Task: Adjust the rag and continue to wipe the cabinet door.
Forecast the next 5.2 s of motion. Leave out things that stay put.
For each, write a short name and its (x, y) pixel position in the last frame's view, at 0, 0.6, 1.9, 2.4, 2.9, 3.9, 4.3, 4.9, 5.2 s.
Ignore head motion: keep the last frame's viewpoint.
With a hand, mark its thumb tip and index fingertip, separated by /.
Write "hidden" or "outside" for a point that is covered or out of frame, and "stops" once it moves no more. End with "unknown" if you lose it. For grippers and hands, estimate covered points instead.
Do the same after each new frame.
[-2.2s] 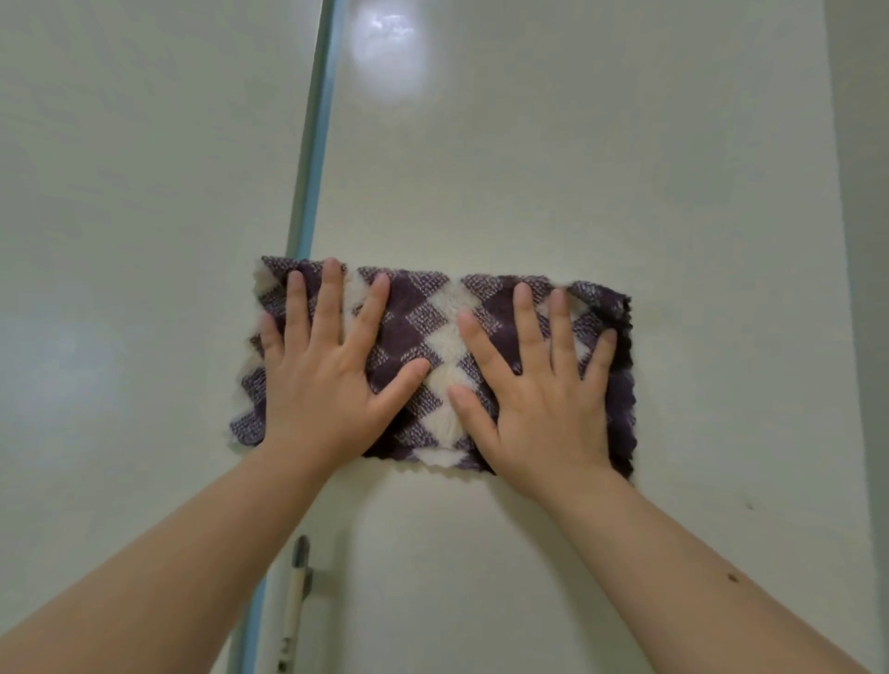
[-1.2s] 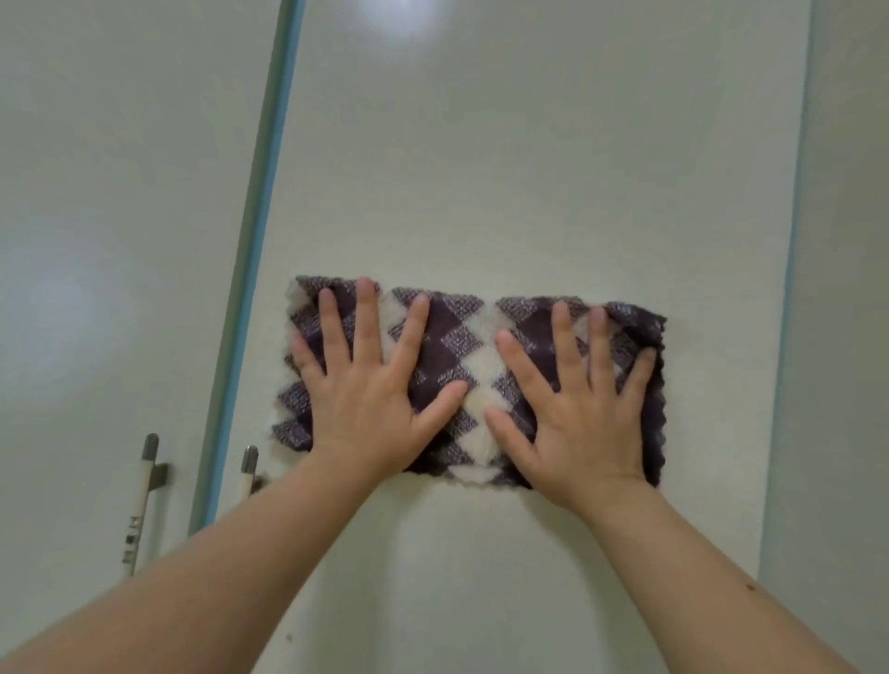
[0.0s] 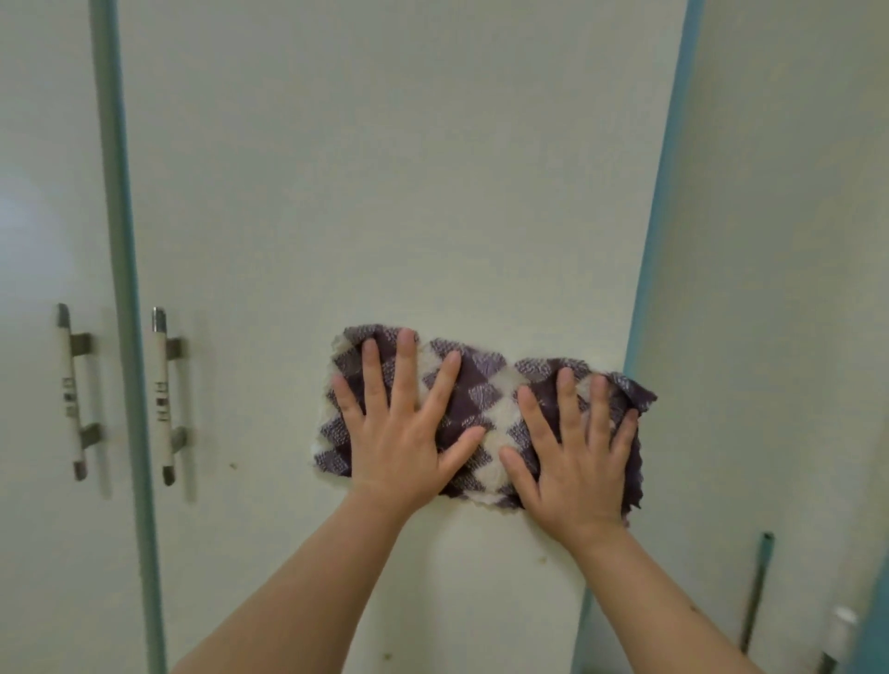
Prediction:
purple and white checkered rag: (486, 421) (479, 367) (438, 517) (365, 420) (344, 449) (489, 541) (545, 549) (458, 556) (354, 571)
left hand: (479, 421)/(448, 346) (470, 367)/(422, 289) (414, 517)/(366, 451) (345, 424)/(290, 357) (322, 457)/(263, 395) (478, 584)/(396, 578) (562, 610)/(470, 621) (461, 617)/(384, 650) (354, 630)/(286, 669)
right hand: (505, 439)/(527, 378) (499, 378)/(515, 309) (453, 527)/(455, 468) (383, 424)/(376, 361) (363, 457)/(354, 397) (502, 554)/(452, 514) (563, 568)/(506, 533) (472, 579)/(421, 549) (366, 594)/(327, 562)

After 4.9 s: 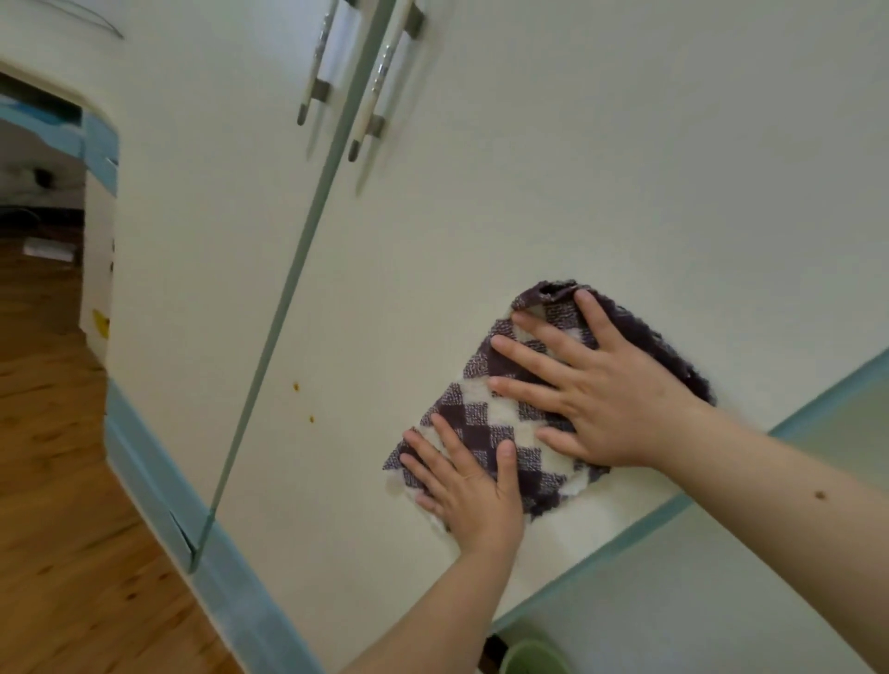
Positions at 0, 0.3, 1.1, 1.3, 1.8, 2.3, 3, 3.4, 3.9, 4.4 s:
purple and white checkered rag: (532, 400) (437, 349) (329, 278) (335, 289) (406, 433) (472, 552) (359, 468) (286, 429) (298, 496) (413, 651)
left hand: (502, 443)/(422, 424) (411, 384)/(350, 381) (301, 309)/(266, 314) (311, 320)/(272, 321) (387, 462)/(341, 447) (448, 581)/(399, 554) (335, 490)/(303, 485) (266, 454)/(238, 446) (279, 516)/(252, 504) (393, 655)/(351, 634)
right hand: (533, 422)/(503, 372) (437, 365)/(421, 328) (309, 292)/(277, 252) (316, 304)/(285, 261) (401, 451)/(372, 402) (474, 568)/(438, 514) (350, 481)/(326, 444) (263, 445)/(235, 412) (283, 522)/(253, 489) (411, 668)/(391, 630)

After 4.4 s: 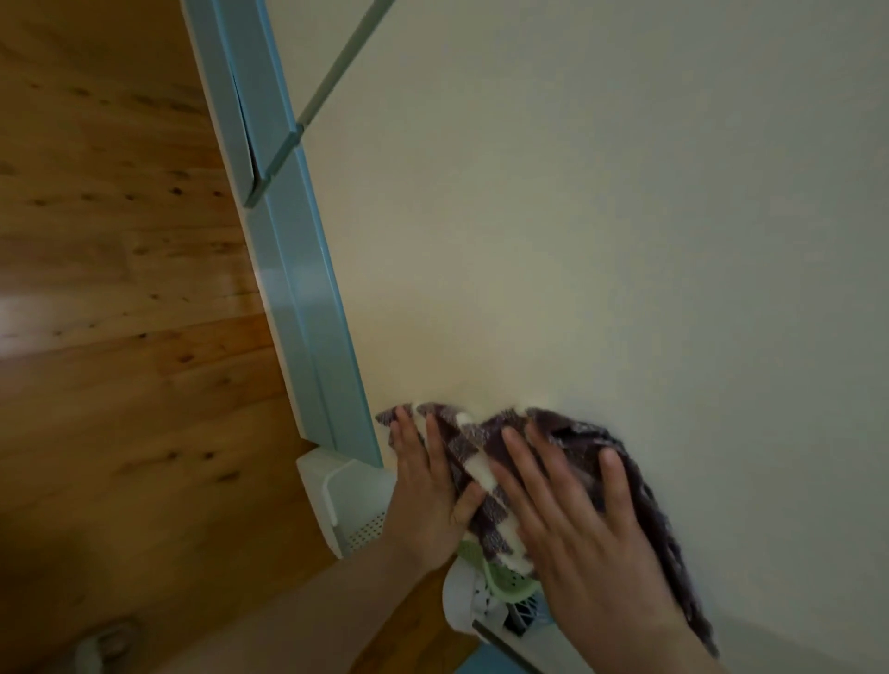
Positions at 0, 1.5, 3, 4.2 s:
purple and white checkered rag: (528, 493) (398, 93) (641, 335) hidden
left hand: (482, 468)/(433, 405) (350, 113)/(309, 96) (566, 363)/(462, 286) unknown
right hand: (533, 527)/(514, 452) (355, 116)/(330, 30) (608, 385)/(590, 265) unknown

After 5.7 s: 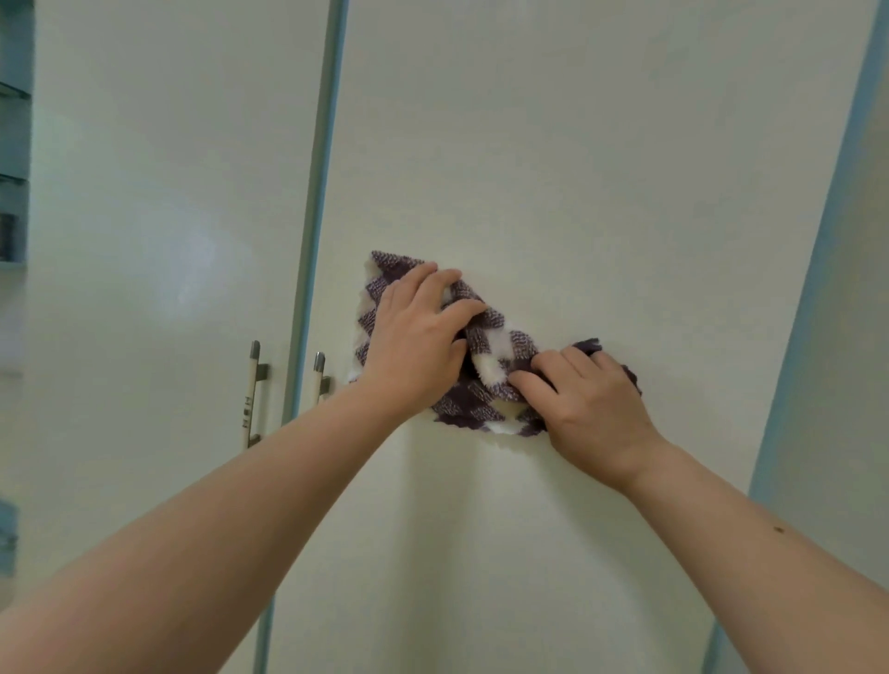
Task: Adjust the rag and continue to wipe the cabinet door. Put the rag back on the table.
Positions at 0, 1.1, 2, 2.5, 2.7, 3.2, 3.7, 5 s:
purple and white checkered rag: (489, 356) (419, 541) (361, 524) (315, 545) (265, 529) outside outside (36, 437)
left hand: (454, 346)/(470, 312) (428, 435)/(453, 445) (379, 438)/(387, 422) (331, 452)/(349, 428) (246, 444)/(255, 427) outside outside (46, 399)/(34, 408)
right hand: (552, 383)/(530, 376) (472, 436)/(456, 397) (427, 429)/(425, 467) (386, 438)/(391, 404) (336, 435)/(331, 403) (11, 451)/(5, 428) outside (83, 421)/(79, 421)

